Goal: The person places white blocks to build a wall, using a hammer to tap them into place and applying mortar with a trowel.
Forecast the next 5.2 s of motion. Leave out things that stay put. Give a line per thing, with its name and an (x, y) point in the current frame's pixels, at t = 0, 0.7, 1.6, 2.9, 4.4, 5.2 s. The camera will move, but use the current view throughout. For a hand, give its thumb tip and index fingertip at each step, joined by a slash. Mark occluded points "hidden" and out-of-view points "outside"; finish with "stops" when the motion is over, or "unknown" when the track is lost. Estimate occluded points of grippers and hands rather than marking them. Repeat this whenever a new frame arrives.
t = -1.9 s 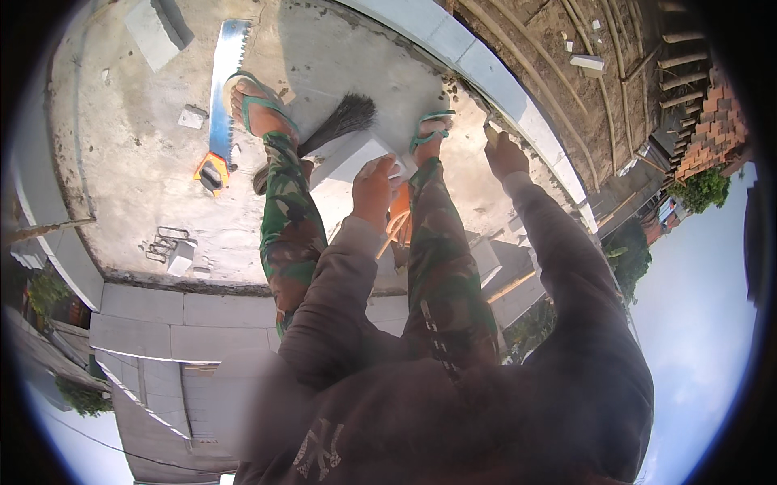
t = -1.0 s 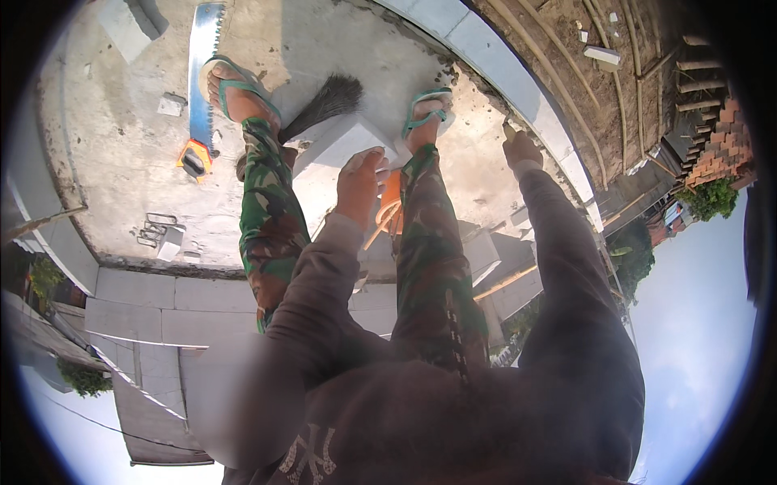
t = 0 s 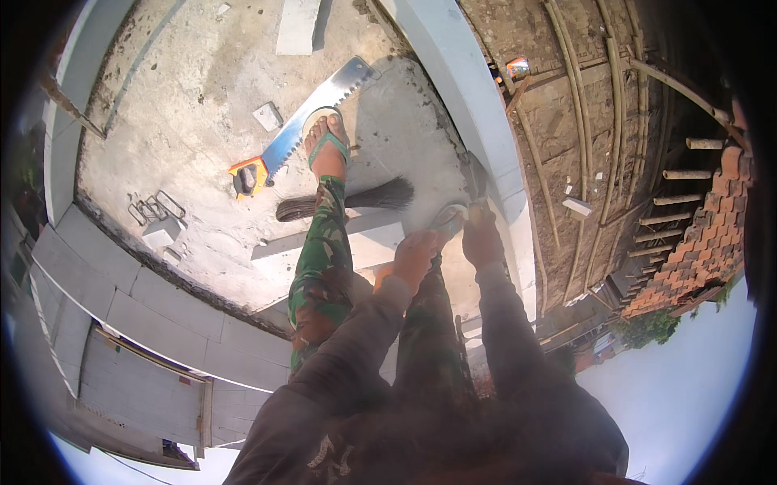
trowel with wooden handle: (475, 184) (354, 40) (415, 165) (449, 217) (493, 236) (479, 209)
left hand: (432, 233)/(434, 236) (414, 244)/(419, 242) (383, 258)/(378, 257) (403, 261)/(385, 256) (388, 328)/(412, 272) (408, 293)/(425, 243)
right hand: (466, 221)/(482, 215) (353, 58)/(348, 72) (409, 183)/(407, 190) (449, 236)/(451, 237) (491, 234)/(492, 232) (480, 204)/(483, 198)

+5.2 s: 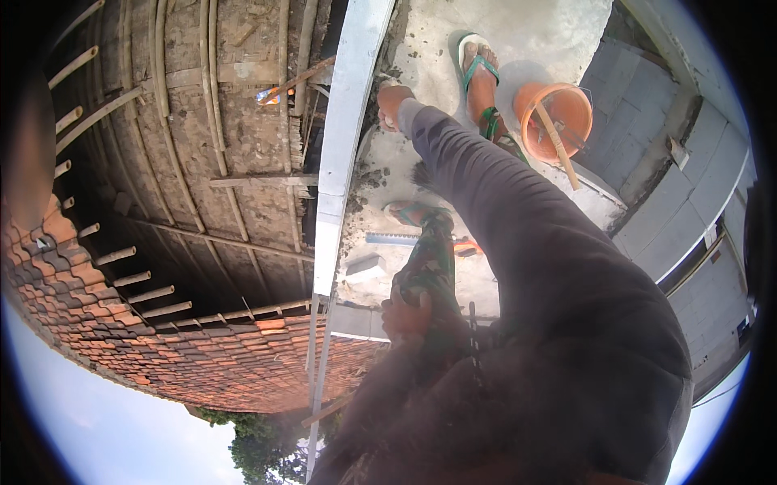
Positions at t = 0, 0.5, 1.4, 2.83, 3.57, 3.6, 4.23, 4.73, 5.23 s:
trowel with wooden handle: (385, 80) (408, 30) outside (428, 49) (426, 82) (427, 84) (410, 103) (444, 103) (382, 115)
left hand: (426, 293)/(395, 286) (424, 300)/(396, 292) (433, 305)/(405, 299) (428, 305)/(402, 297) (422, 307)/(398, 298) (423, 307)/(398, 298) (423, 307)/(400, 300) (415, 310)/(394, 301) (408, 311)/(386, 301)
right hand: (378, 93)/(371, 93) (393, 63)/(388, 67) outside (450, 80)/(452, 63) (442, 115)/(443, 100) (445, 117)/(445, 100) (443, 133)/(442, 120) (436, 139)/(445, 132) (378, 126)/(383, 130)

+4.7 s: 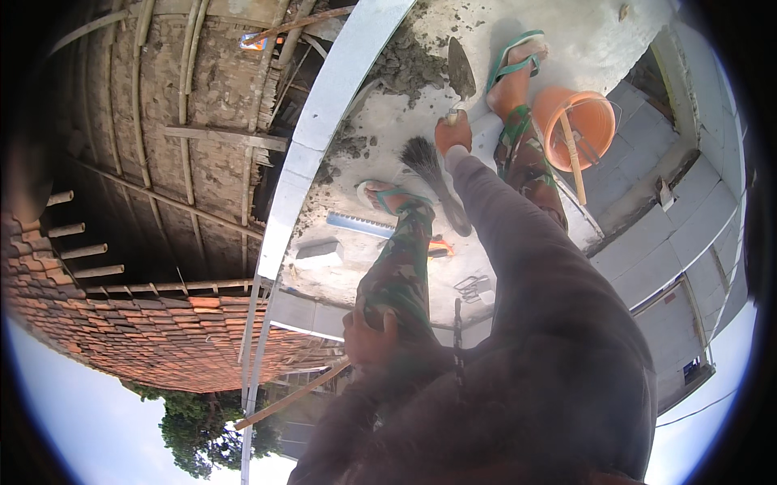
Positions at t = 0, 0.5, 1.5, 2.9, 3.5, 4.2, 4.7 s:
trowel with wooden handle: (460, 80) (384, 77) hidden hidden hidden hidden hidden
left hand: (388, 314)/(362, 299) (379, 314)/(350, 298) (349, 162)/(351, 146) unknown
right hand: (442, 116)/(452, 112) (376, 87)/(379, 94) (714, 95)/(703, 102) unknown

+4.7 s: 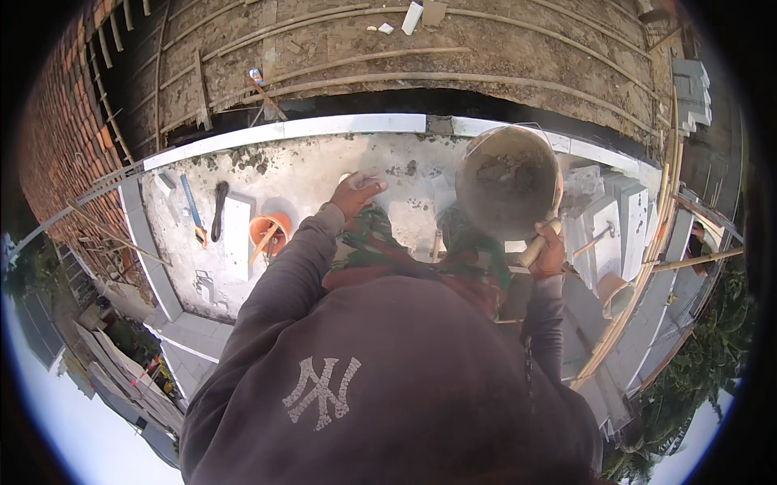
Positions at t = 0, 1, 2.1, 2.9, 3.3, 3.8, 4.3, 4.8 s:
trowel with wooden handle: (545, 230) (254, 152) (250, 146) (238, 166) (234, 147) (236, 152) (222, 153) (218, 149)
mortar-stained bucket: (509, 182) (209, 268) (229, 221) (231, 220) (229, 217) (232, 216) (233, 222) (232, 224)
left hand: (376, 185)/(375, 173) (225, 289)/(227, 283) (237, 232)/(236, 233) (239, 233)/(238, 234) (236, 229)/(233, 232) (239, 228)/(235, 232) (241, 237)/(241, 235) (238, 236)/(237, 236)
right hand: (540, 227)/(541, 222) (263, 154)/(272, 143) (255, 148)/(260, 142) (245, 168)/(247, 162) (242, 150)/(246, 145) (245, 157)/(245, 149) (234, 163)/(229, 152) (229, 154)/(229, 149)

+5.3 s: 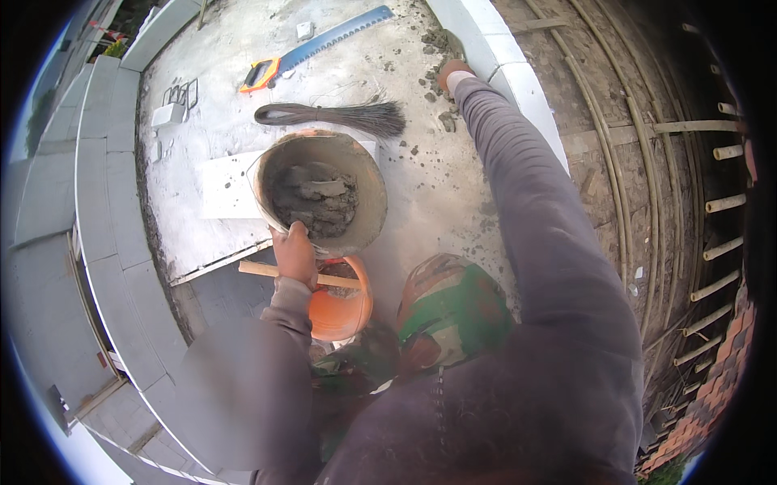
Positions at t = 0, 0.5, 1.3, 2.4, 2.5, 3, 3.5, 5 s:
trowel with wooden handle: (452, 51) (387, 52) (432, 139) (454, 182) (416, 180) (452, 147) hidden (481, 191)
mortar-stained bucket: (322, 193) (310, 200) (305, 197) (303, 188) (311, 187) (304, 180) stops
left hand: (300, 230)/(291, 212) (292, 237)/(291, 229) (281, 230)/(281, 222) (278, 223)/(278, 219) (283, 217)/(287, 216) (275, 212)/(280, 211) stops
right hand: (443, 83)/(447, 84) (388, 55)/(387, 63) (433, 157)/(429, 164) (455, 204)/(450, 211) (434, 200)/(432, 203) (448, 166)/(446, 172) (458, 279)/(462, 272) (460, 222)/(478, 218)

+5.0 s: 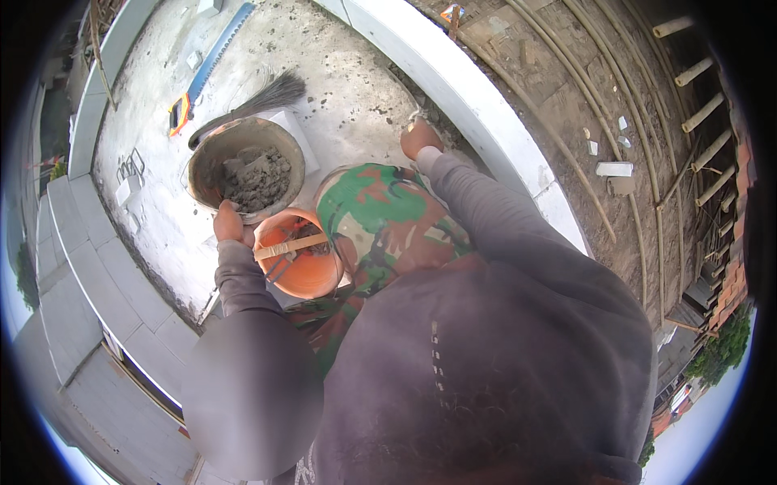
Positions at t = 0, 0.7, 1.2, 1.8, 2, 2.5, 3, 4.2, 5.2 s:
trowel with wooden handle: (408, 99) (395, 100) (450, 155) (476, 177) (468, 175) (437, 124) (433, 127) (464, 192) (407, 81)
mortar-stained bucket: (246, 169) (245, 169) (241, 172) (244, 166) (241, 168) (241, 170) (240, 169) (241, 166) (268, 167)
left hand: (231, 204)/(237, 201) (230, 204)/(237, 199) (227, 206)/(234, 201) (228, 202)/(234, 194) (226, 202)/(233, 198) (227, 203)/(232, 196) (226, 204)/(231, 195) (224, 199)/(234, 191) (257, 208)/(247, 190)
right hand: (401, 136)/(419, 125) (386, 133)/(397, 123) (436, 178)/(436, 183) (469, 203)/(478, 190) (464, 195)/(472, 184) (438, 154)/(449, 146) (429, 160)/(437, 154) (475, 211)/(480, 206) (438, 173)/(450, 142)

